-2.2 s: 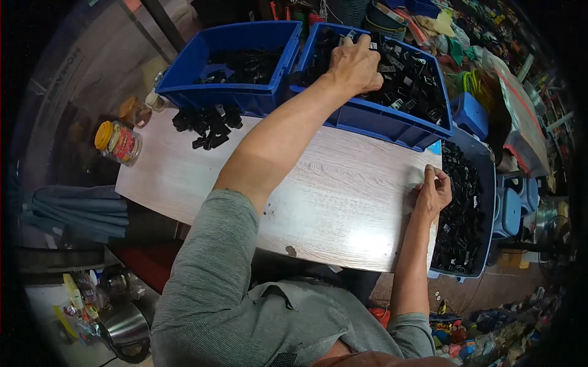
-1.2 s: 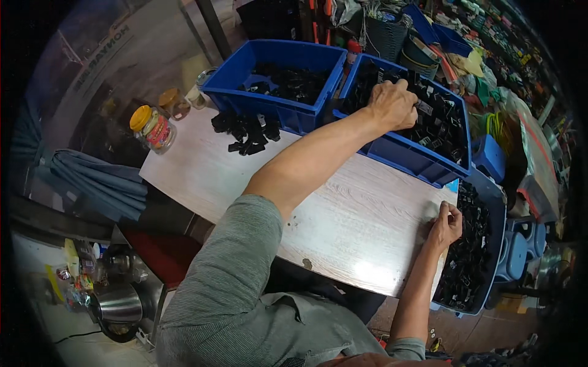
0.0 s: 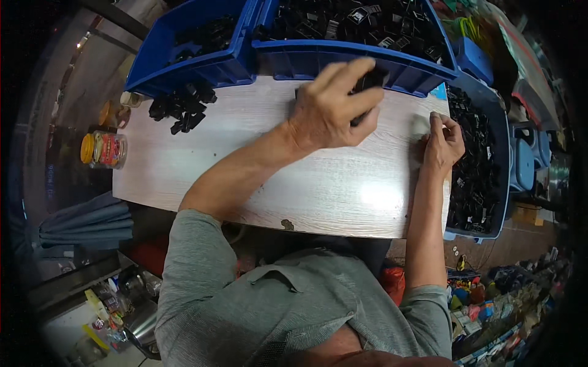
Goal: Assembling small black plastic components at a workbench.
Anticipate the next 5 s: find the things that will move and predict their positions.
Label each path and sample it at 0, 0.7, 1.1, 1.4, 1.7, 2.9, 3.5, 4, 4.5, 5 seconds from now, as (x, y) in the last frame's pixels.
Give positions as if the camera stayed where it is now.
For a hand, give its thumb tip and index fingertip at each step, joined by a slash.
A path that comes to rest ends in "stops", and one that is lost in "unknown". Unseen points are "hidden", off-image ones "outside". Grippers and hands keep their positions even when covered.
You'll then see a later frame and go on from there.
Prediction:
handful of black plastic buckle frames: (367, 87) (332, 103) (332, 103) (332, 103) (332, 103) (332, 103) (332, 103) (332, 103) (332, 103) hidden
handful of black plastic buckle frames: hidden hidden hidden (328, 20) (330, 17) (347, 92) (321, 109) stops
left hand: (370, 102)/(378, 93) (315, 45)/(282, 8) (345, 35)/(328, 2) (334, 33)/(338, 7) (333, 26)/(337, 4) (345, 107)/(356, 79) (360, 67)/(366, 46) outside (357, 11)/outside (360, 9)/outside

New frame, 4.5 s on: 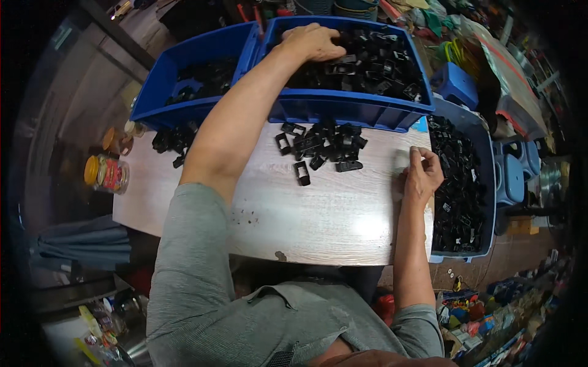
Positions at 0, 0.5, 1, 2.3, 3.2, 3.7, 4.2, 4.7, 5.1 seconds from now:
handful of black plastic buckle frames: (336, 43) (346, 40) (346, 41) (343, 137) (318, 143) (318, 143) (318, 143) hidden hidden
handful of black plastic buckle frames: hidden hidden hidden hidden hidden (344, 57) (338, 44) (316, 66) (333, 130)
left hand: (347, 54)/(335, 31) (350, 52)/(345, 34) (345, 56)/(344, 40) (347, 139)/(355, 129) (361, 85)/(360, 51) (346, 69)/(348, 46) (348, 53)/(344, 37) (346, 70)/(341, 47) (341, 139)/(349, 124)

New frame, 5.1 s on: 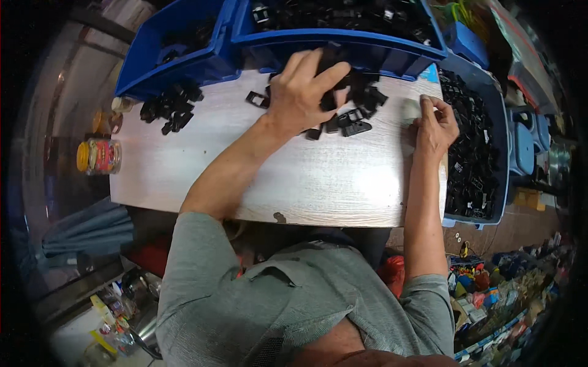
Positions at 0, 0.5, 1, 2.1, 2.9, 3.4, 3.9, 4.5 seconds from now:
black plastic buckle lever: hidden hidden hidden (218, 123) (263, 142) (336, 158) hidden hidden
black plastic buckle frame: hidden (362, 127) (362, 127) (366, 121) (356, 132) (342, 159) (344, 165) (340, 165)
left hand: (342, 85)/(350, 67) (329, 98)/(319, 68) (192, 119)/(191, 109) (205, 126)/(214, 109) (255, 149)/(257, 134) (329, 159)/(339, 150) (327, 164)/(340, 158) (322, 169)/(334, 160)
right hand: (424, 97)/(426, 100) (429, 95)/(431, 100) (428, 92)/(431, 96) (370, 125)/(373, 111) (357, 140)/(365, 127) (338, 165)/(343, 150) stops

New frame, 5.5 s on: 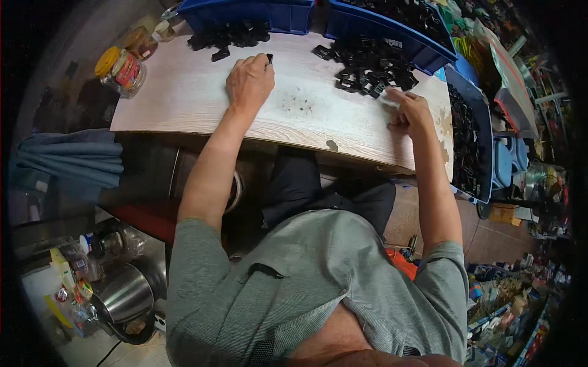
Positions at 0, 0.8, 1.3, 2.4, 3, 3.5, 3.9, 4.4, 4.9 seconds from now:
black plastic buckle lever: (268, 59) (354, 86) hidden hidden hidden hidden hidden hidden hidden
black plastic buckle frame: (377, 90) (363, 91) (354, 102) (356, 105) (369, 104) hidden hidden hidden hidden
black plastic buckle lever: (221, 55) (221, 55) (221, 55) (221, 55) (237, 57) (251, 60) (252, 62) (259, 60) (315, 80)
black plastic buckle frame: hidden hidden hidden (348, 85) (348, 85) (348, 85) (348, 85) (348, 84) (336, 91)
left hand: (272, 64)/(265, 63) (354, 90)/(353, 81) (345, 100)/(352, 93) (335, 109)/(352, 97) (242, 53)/(246, 43) (245, 57)/(246, 58) (246, 55)/(239, 58) (252, 61)/(247, 59) (311, 84)/(314, 76)
right hand: (388, 89)/(391, 98) (361, 102)/(361, 104) (347, 109)/(350, 98) (344, 111)/(348, 102) (369, 110)/(375, 106) (439, 105)/(442, 104) (356, 94)/(364, 83) (343, 92)/(352, 83) (336, 102)/(342, 92)

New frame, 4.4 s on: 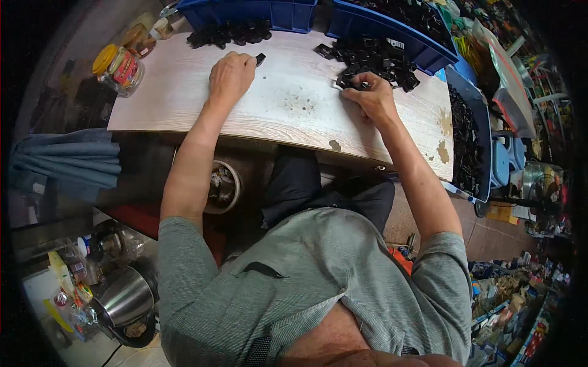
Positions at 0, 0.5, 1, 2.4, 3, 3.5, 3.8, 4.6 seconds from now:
black plastic buckle lever: (260, 59) (317, 80) hidden hidden hidden hidden hidden hidden
black plastic buckle frame: (349, 83) (337, 91) (353, 95) hidden hidden hidden hidden hidden
black plastic buckle lever: hidden hidden hidden hidden (262, 55) (259, 56) (289, 76) hidden
left hand: (252, 60)/(247, 57) (312, 83)/(316, 75) (339, 97)/(349, 90) (303, 57)/(312, 47) (252, 51)/(262, 44) (258, 59)/(253, 54) (284, 78)/(283, 69) (327, 95)/(338, 87)
right hand: (344, 91)/(352, 83) (337, 101)/(343, 91) (339, 103)/(343, 95) (450, 112)/(450, 113) (358, 96)/(362, 81) (336, 89)/(338, 77) (333, 95)/(336, 86) (331, 99)/(335, 90)

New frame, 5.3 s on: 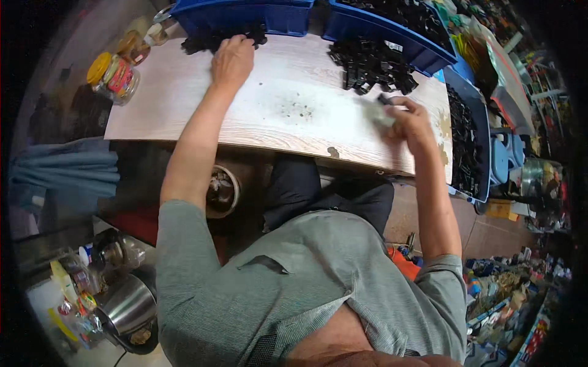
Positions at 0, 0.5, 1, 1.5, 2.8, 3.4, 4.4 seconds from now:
black plastic buckle lever: hidden (255, 54) (298, 78) (346, 92) hidden hidden hidden
black plastic buckle frame: (364, 87) (364, 87) (366, 91) (358, 101) (367, 108) hidden hidden
left hand: (251, 46)/(250, 40) (254, 55)/(248, 50) (292, 82)/(290, 76) (338, 94)/(344, 84) (347, 105)/(358, 97) (266, 48)/(259, 42) (249, 54)/(246, 47)
right hand: (387, 107)/(389, 104) (390, 97)/(392, 102) (370, 88)/(373, 93) (357, 111)/(364, 102) (357, 114)/(361, 107) (432, 103)/(431, 106) (387, 97)/(393, 100)

